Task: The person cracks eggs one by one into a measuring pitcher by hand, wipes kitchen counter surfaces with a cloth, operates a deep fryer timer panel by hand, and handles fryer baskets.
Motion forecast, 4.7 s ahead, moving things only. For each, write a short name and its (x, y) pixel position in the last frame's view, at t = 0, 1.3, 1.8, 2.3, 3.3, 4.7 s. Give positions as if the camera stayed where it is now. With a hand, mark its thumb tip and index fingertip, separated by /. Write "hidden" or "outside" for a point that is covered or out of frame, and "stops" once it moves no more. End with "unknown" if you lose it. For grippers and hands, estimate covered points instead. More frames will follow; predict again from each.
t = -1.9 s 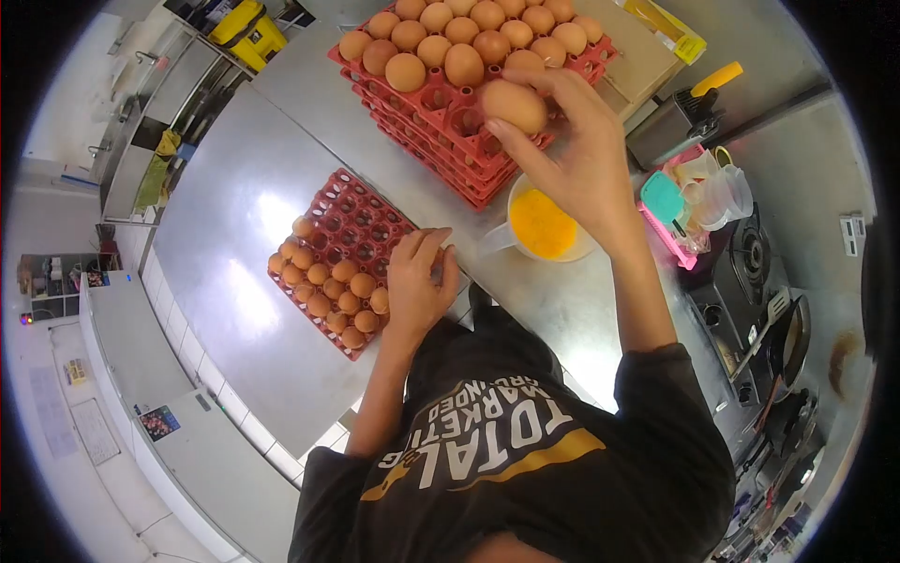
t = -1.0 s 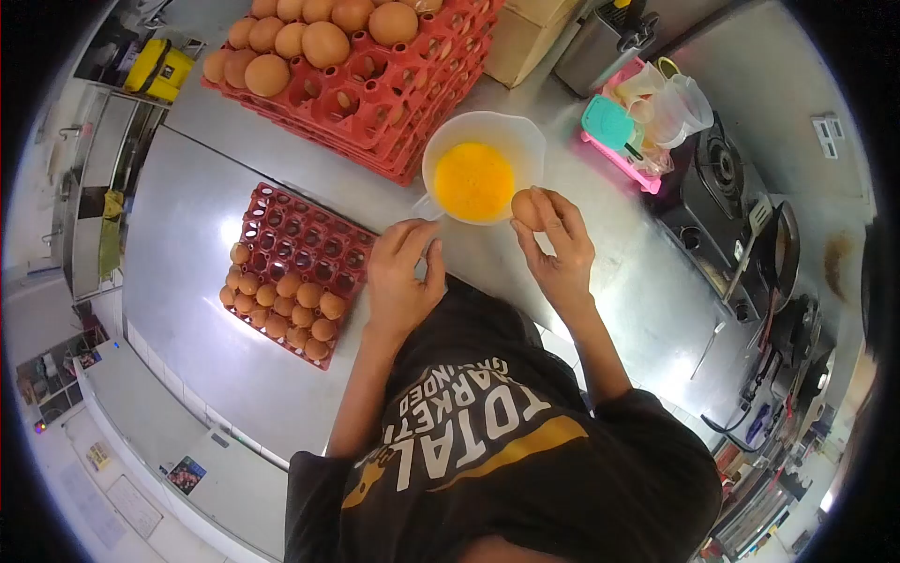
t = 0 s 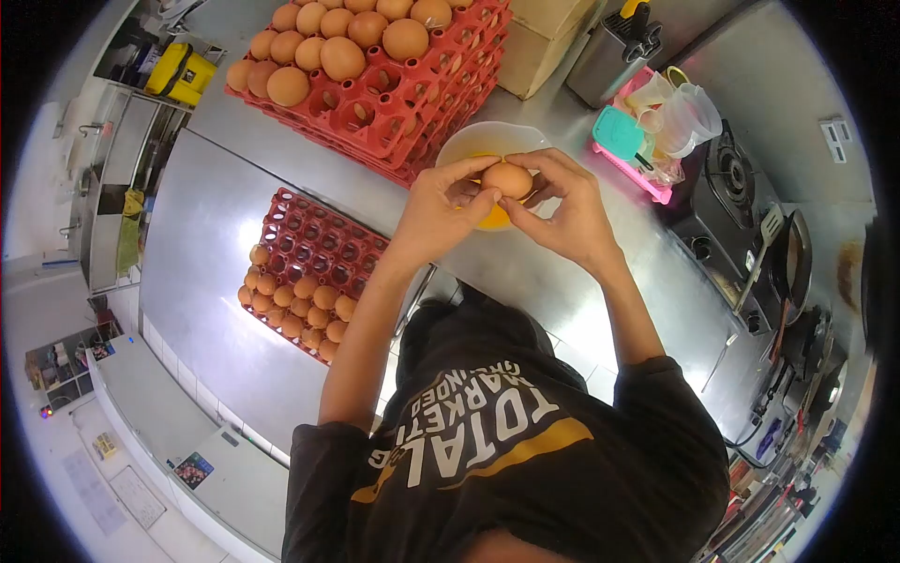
brown egg: (506, 180) (510, 175) (391, 233) (299, 288) (287, 273) (287, 273)
brown egg: (287, 86) (287, 86) (287, 86) (287, 86) (278, 86) (498, 179)
left hand: (494, 194)/(500, 162) (476, 194)/(494, 152) (411, 408)/(394, 295) (301, 302)/(276, 279) (359, 281)/(349, 264) (493, 194)/(493, 162)
right hand: (509, 200)/(508, 160) (528, 198)/(517, 156) (465, 456)/(509, 404) (358, 277)/(328, 225) (289, 107)/(268, 67) (498, 196)/(506, 161)

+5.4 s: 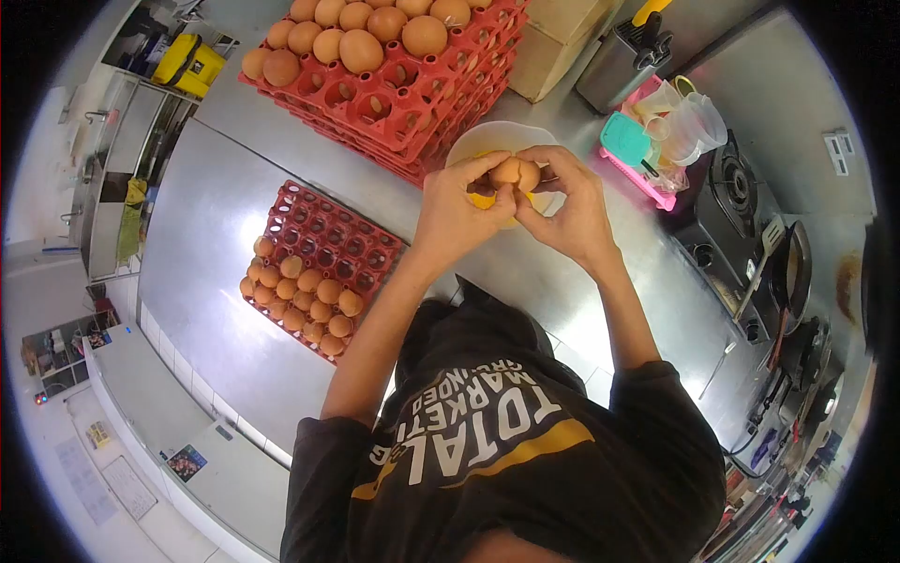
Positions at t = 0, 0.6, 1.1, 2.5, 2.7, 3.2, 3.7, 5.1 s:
brown egg: (515, 175) (497, 178) (260, 252) (276, 256) stops
brown egg: (281, 68) (281, 68) (281, 68) (544, 212) (547, 210) (512, 180) (516, 175) hidden
left hand: (505, 188)/(506, 154) (486, 201)/(485, 157) (268, 249)/(257, 239) (489, 253)/(497, 221) (496, 243)/(500, 206) (503, 197)/(503, 161) (509, 194)/(506, 160) (360, 288)/(355, 273)
right hand: (520, 195)/(524, 158) (504, 202)/(504, 160) (318, 65)/(306, 36) (536, 226)/(546, 193) (536, 221)/(547, 186) (516, 200)/(520, 159) (521, 197)/(523, 156) (280, 55)/(264, 31)

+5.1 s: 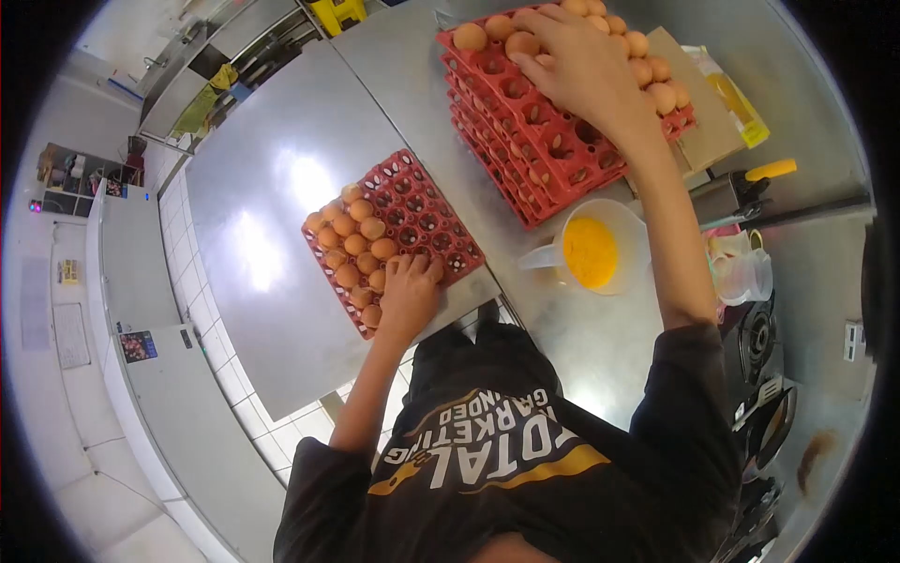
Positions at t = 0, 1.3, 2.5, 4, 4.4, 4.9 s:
brown egg: (470, 38) (628, 290) (625, 250) (417, 252) hidden hidden
left hand: (435, 280)/(438, 265) (566, 302)/(594, 280) (620, 256)/(631, 235) (421, 264)/(427, 243) (494, 349)/(516, 339) (548, 503)/(562, 505)
right hand: (526, 54)/(524, 25) (617, 298)/(642, 277) (626, 267)/(638, 242) (479, 313)/(492, 287) (520, 395)/(544, 383) (512, 529)/(528, 530)

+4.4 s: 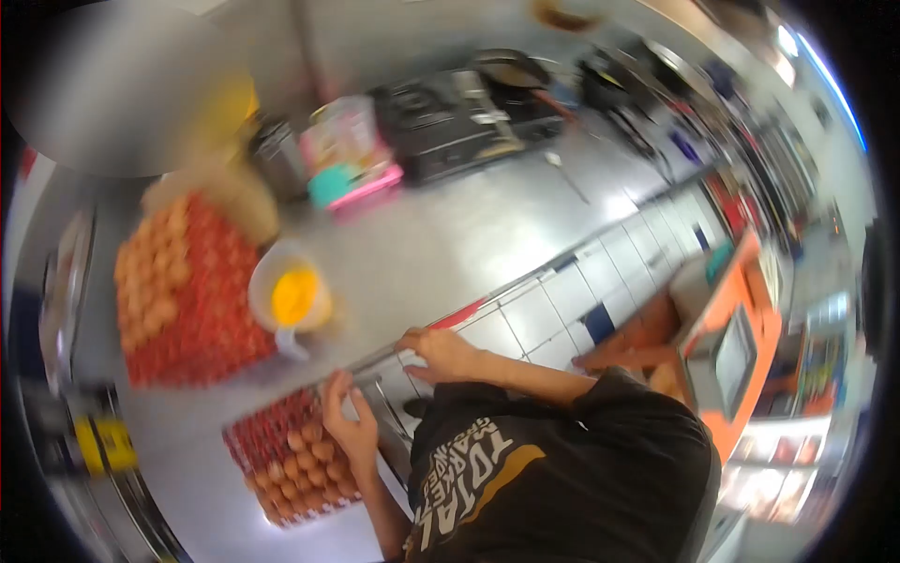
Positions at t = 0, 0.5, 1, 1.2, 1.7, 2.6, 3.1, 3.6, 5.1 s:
purple cloth: hidden (688, 148) (688, 148) (688, 148) (688, 148) (683, 147) (722, 158) (729, 162) (706, 141)
left hand: (353, 394)/(344, 376) (548, 328)/(551, 312) (648, 285)/(652, 276) (657, 255)/(661, 249) (685, 200)/(686, 199) (698, 158)/(692, 149) (729, 140)/(730, 143) (743, 148)/(739, 148) (749, 132)/(748, 133)
right hand: (409, 369)/(401, 347) (591, 356)/(594, 337) (663, 325)/(668, 315) (669, 303)/(672, 297) (690, 261)/(694, 262) (731, 206)/(733, 206) (737, 153)/(733, 152) (743, 152)/(734, 152) (737, 120)/(735, 121)

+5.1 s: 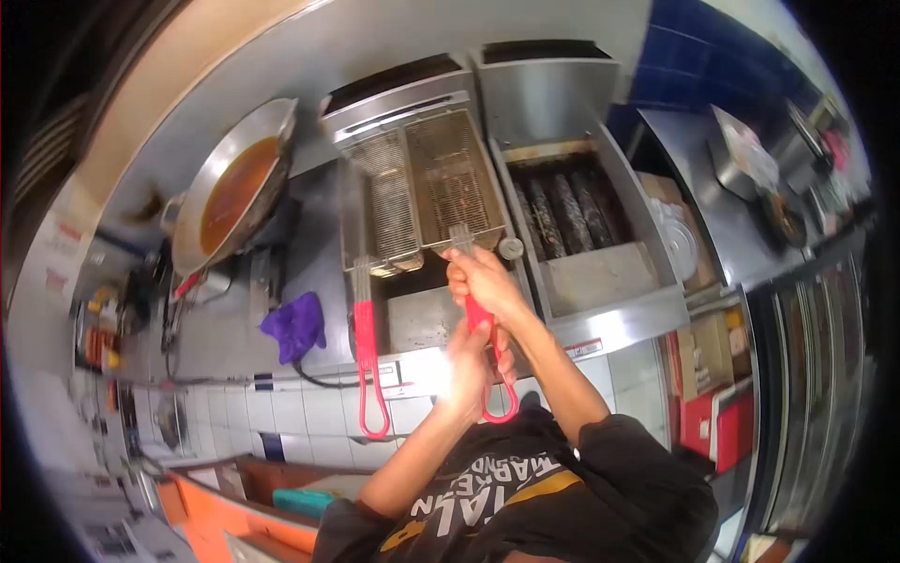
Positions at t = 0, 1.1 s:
wire fryer basket with red handle: (453, 180) (164, 211)
left hand: (492, 323)/(498, 321) outside/(248, 536)
right hand: (452, 246)/(442, 253) (154, 463)/(145, 460)

